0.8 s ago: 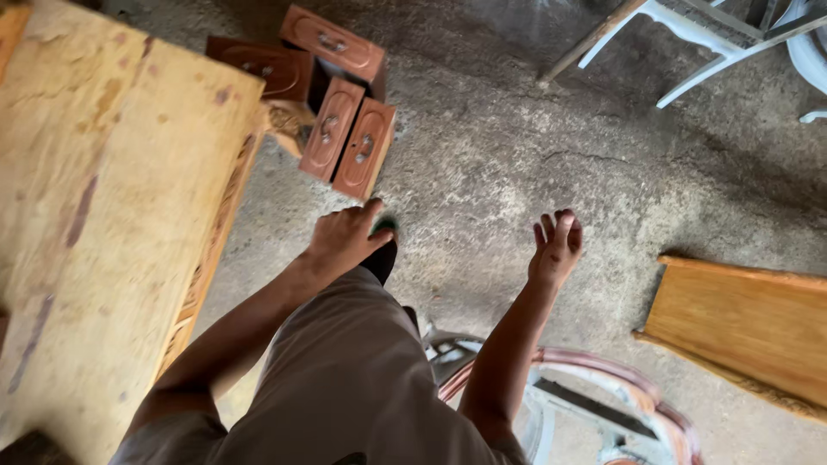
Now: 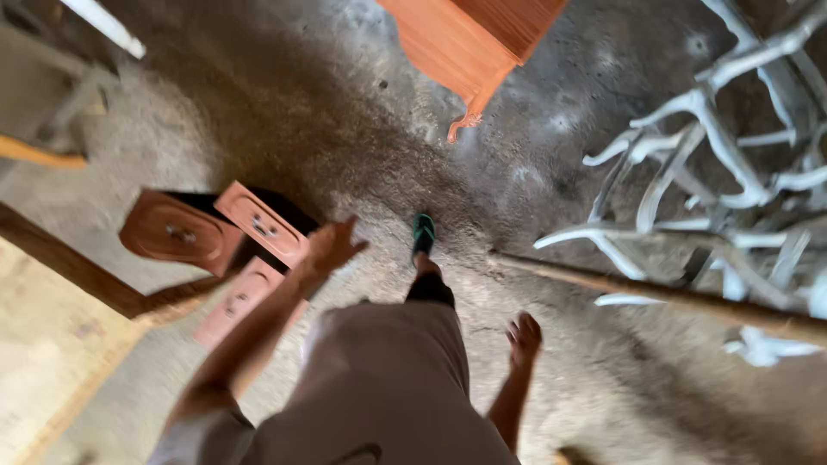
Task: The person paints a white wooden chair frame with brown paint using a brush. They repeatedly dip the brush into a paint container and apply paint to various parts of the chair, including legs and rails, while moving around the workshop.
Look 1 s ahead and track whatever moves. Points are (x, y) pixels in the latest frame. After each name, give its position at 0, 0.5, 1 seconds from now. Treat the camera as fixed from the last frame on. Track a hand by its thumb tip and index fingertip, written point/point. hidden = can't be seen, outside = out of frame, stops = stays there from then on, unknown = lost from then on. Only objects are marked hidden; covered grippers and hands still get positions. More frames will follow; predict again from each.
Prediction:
left hand: (366, 246)/(353, 218) (254, 184)/(224, 187) (118, 87)/(106, 110)
right hand: (521, 314)/(526, 308) (447, 26)/(448, 25) outside

